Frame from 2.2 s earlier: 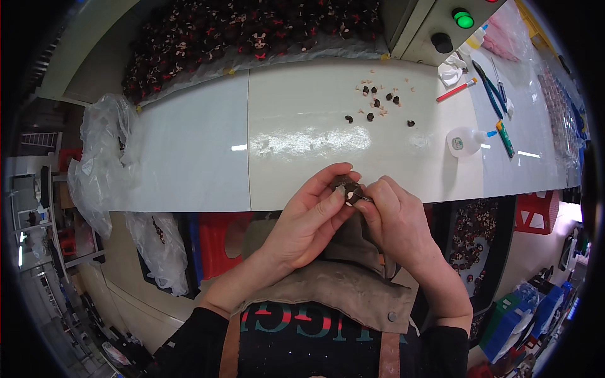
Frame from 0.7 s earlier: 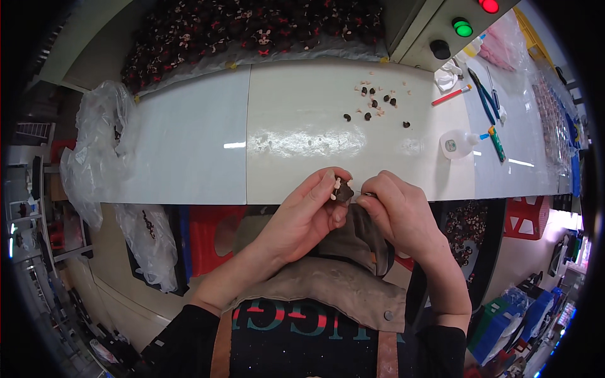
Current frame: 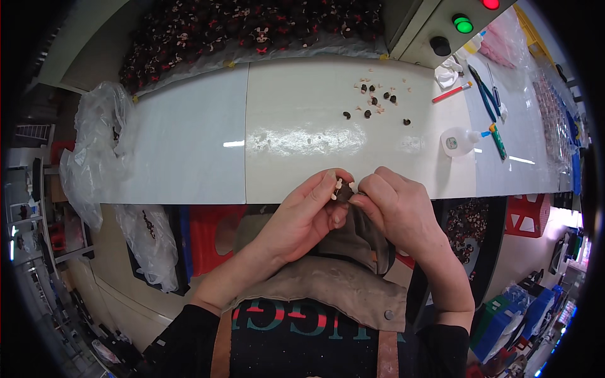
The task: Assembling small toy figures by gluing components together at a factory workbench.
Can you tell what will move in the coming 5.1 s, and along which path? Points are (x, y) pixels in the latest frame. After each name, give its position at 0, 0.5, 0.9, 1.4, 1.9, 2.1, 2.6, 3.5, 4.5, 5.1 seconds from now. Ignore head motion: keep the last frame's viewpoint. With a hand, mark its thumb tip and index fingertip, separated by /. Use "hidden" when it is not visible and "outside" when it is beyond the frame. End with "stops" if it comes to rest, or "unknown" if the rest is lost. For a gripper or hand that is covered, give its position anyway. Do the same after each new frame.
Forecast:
small brown toy figure: (343, 191) (343, 191) (343, 191) (345, 190) (345, 191) (345, 191) (341, 190) (348, 195) (342, 178) (342, 189)
white glue bottle with blue tip: (458, 142) (458, 142) (458, 142) (458, 142) (458, 142) (458, 142) (458, 142) (458, 142) (458, 142) (453, 185)
black metal tweezers: (361, 194) (361, 192) (362, 193) (363, 193) (363, 194) (364, 193) (388, 190) (391, 191) (465, 134) (465, 134)
right hand: (355, 199)/(367, 193) (353, 199)/(369, 193) (354, 199)/(372, 193) (355, 199)/(371, 193) (356, 199)/(372, 193) (355, 199)/(372, 194) (367, 190)/(371, 182) (363, 197)/(357, 189) (462, 158)/(480, 133) (438, 192)/(450, 172)

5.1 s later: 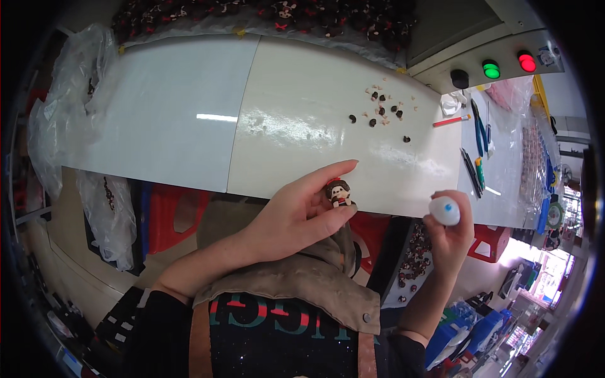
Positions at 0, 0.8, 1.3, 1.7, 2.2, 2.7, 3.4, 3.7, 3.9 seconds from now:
small brown toy figure: (338, 194) (346, 194) (347, 194) (347, 194) (347, 194) (349, 195) (351, 201) stops
white glue bottle with blue tip: (444, 211) (409, 222) (409, 221) (412, 221) (416, 218) (417, 219) (407, 226) stops
left hand: (344, 216)/(355, 168) (345, 216)/(356, 166) (347, 214)/(356, 166) (346, 210)/(356, 169) (342, 206)/(357, 169) (343, 209)/(359, 168) (356, 223)/(361, 184) stops
right hand: (426, 213)/(440, 196) (389, 242)/(414, 213) (387, 241)/(413, 213) (394, 239)/(420, 212) (399, 237)/(425, 212) (399, 237)/(425, 212) (387, 247)/(413, 220) (389, 248)/(418, 219) (390, 249)/(419, 220)

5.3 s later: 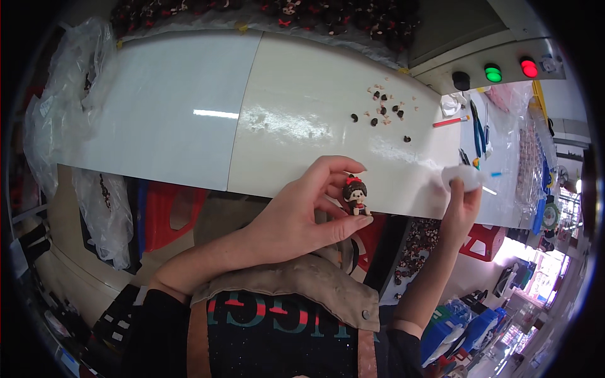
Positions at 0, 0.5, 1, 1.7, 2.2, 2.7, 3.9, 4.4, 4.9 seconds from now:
small brown toy figure: (356, 196) (366, 190) (370, 193) (372, 194) (372, 194) (372, 193) (378, 188) (372, 174) (369, 174)
white glue bottle with blue tip: (462, 178) (458, 164) stops
left hand: (358, 219)/(366, 168) (364, 216)/(372, 161) (367, 213)/(366, 165) (371, 217)/(370, 176) (359, 215)/(366, 180) (361, 214)/(366, 179) (376, 210)/(371, 176) (365, 183)/(365, 159) (363, 182)/(364, 159)
right hand: (458, 180)/(463, 168) (390, 207)/(433, 178) (358, 193)/(380, 170) (353, 190)/(383, 171) unknown

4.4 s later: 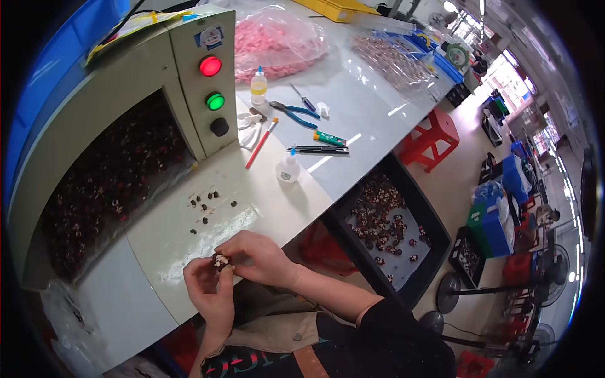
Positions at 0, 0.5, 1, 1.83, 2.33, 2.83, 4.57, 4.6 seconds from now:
left hand: (224, 270)/(206, 260) (220, 271)/(204, 262) (217, 274)/(200, 264) (225, 272)/(204, 262) (223, 273)/(201, 263) (219, 272)/(202, 262) (231, 284)/(206, 264) (233, 285)/(208, 265)
right hand: (230, 266)/(224, 253) (229, 267)/(224, 254) (225, 268)/(223, 258) (229, 267)/(224, 256) (226, 268)/(224, 259) (227, 266)/(226, 257) (219, 277)/(216, 259) (221, 278)/(218, 260)

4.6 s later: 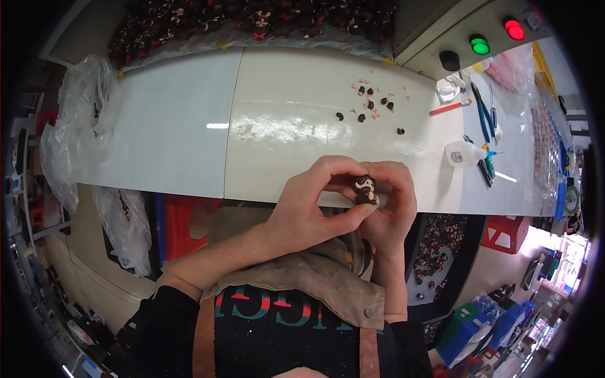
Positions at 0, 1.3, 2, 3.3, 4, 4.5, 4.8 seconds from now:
small brown toy figure: (365, 189) (369, 190) (353, 176) (362, 179) stops
left hand: (359, 208)/(359, 169) (359, 198)/(360, 160) (357, 168)/(362, 142) (356, 164)/(375, 150) (354, 165)/(373, 150) (351, 166)/(370, 148) (351, 165)/(369, 145)
right hand: (345, 188)/(369, 171) (353, 190)/(374, 173) (359, 184)/(372, 167) (364, 185)/(379, 169) (363, 188)/(379, 172) (364, 187)/(380, 177) (363, 186)/(376, 171)

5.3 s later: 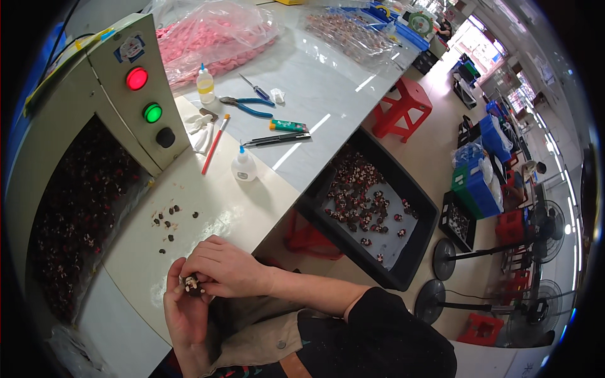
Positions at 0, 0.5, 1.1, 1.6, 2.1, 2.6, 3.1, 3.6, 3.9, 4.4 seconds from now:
small brown toy figure: (192, 285) (189, 285) (194, 282) (190, 289) (192, 280) (190, 281) (200, 274) (201, 267) stops
left hand: (176, 286)/(183, 258) (173, 286)/(182, 258) (174, 284)/(187, 263) (170, 293)/(179, 265) (170, 277)/(180, 257) (169, 281)/(179, 260) (177, 281)/(183, 263) (185, 278)/(191, 260) (206, 281)/(184, 263) (208, 274)/(179, 261)
right hand: (202, 284)/(191, 274) (201, 284)/(190, 276) (203, 287)/(193, 275) (202, 293)/(191, 287) (201, 275)/(186, 269) (206, 277)/(191, 272) (209, 273)/(194, 266) (210, 268)/(201, 254) (209, 269)/(206, 246) (202, 272)/(201, 245)

